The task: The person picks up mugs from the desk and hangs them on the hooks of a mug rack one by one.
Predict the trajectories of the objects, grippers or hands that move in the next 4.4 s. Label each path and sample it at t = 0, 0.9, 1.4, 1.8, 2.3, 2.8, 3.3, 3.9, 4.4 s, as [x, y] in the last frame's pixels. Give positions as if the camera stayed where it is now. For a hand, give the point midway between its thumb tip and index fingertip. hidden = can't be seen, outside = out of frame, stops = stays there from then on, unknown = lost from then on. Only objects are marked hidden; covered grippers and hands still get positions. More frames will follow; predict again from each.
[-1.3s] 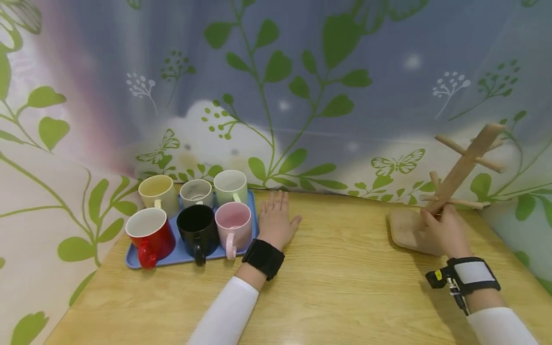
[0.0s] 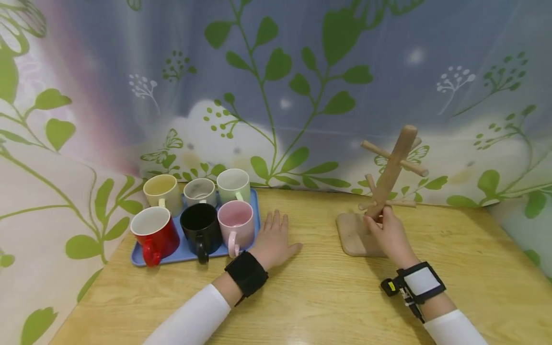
blue plastic tray: [197, 230] [196, 230] [223, 227] [233, 228] stops
pink mug: [236, 223] [236, 223] [236, 223] [236, 223] [236, 223] [236, 223] [278, 221] [286, 223] [316, 242]
left hand: [293, 224] [279, 208] [302, 210] [313, 215] [319, 210] [282, 208] [281, 213] [292, 213] [319, 231]
right hand: [365, 213] [365, 212] [365, 212] [365, 212] [365, 212] [365, 212] [365, 212] [348, 230] [321, 237]

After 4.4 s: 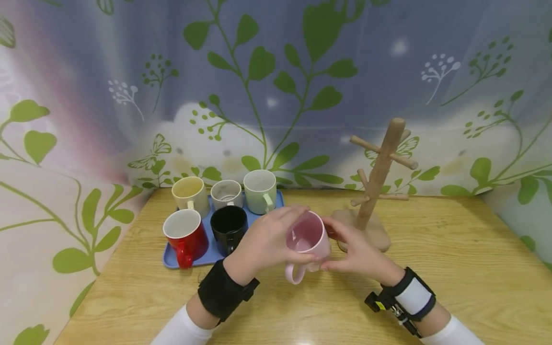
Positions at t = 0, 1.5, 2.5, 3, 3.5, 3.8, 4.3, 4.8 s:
pink mug: [309, 241] [506, 158] [411, 206] [396, 214] [393, 214] [391, 214] stops
left hand: [311, 231] [297, 224] [295, 235] [295, 236] unknown
right hand: [314, 236] [479, 165] [404, 208] [392, 211] unknown

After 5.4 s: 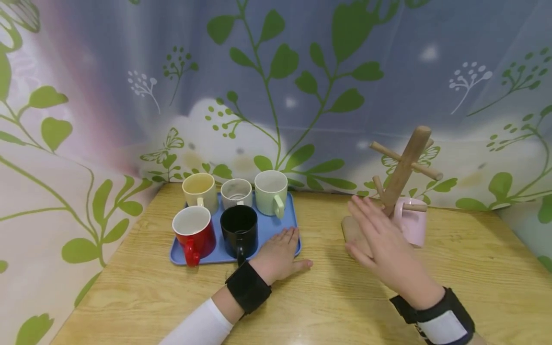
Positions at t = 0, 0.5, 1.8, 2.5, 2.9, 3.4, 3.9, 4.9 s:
pale green mug: [271, 192] [271, 192] [271, 192] [278, 199] [279, 201] stops
right hand: [344, 222] [339, 245] unknown

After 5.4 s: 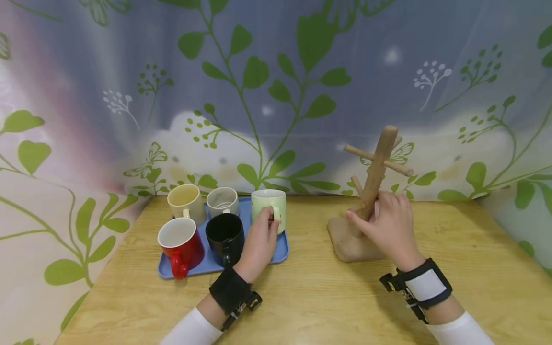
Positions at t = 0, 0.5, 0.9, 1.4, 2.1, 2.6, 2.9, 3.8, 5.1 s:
pale green mug: [269, 208] [272, 211] [288, 200] [324, 195] [339, 196] [341, 201] [344, 200] [338, 211] [333, 210]
left hand: [277, 217] [278, 213] [291, 195] [321, 186] [333, 182] [339, 184] [346, 189] [340, 196] [325, 212]

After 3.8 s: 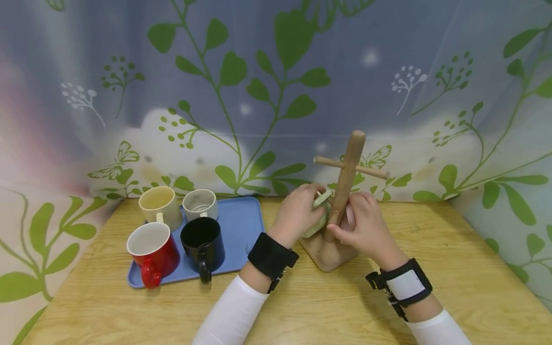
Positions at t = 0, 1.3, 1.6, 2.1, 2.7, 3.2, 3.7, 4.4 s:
pale green mug: [318, 213] [310, 214] [312, 218] [306, 217] stops
black mug: [203, 245] [203, 245] [203, 245] [203, 245] [203, 245] [203, 249] [208, 246] [256, 217]
left hand: [320, 198] [306, 214] [305, 218] [277, 246] [226, 230] [208, 228] [216, 230] [256, 198]
right hand: [330, 213] [330, 210] [331, 209] [334, 216] [310, 257] [291, 282] [279, 280] [281, 279]

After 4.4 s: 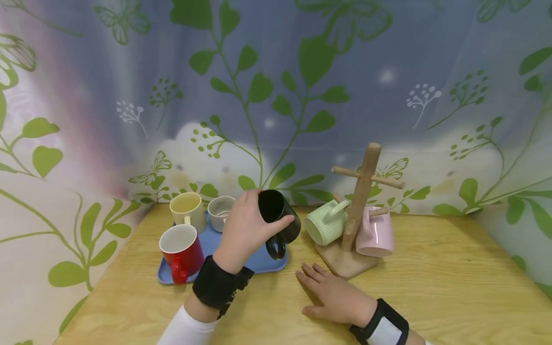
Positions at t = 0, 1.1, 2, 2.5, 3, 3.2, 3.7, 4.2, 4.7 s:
black mug: [279, 218] [308, 248] [343, 263] [343, 257] [341, 252] [342, 252] [341, 250] stops
left hand: [277, 204] [301, 223] [325, 244] stops
right hand: [299, 284] [302, 273] [350, 236] [353, 228] [350, 223] [350, 222] [351, 222] [353, 221] [342, 228]

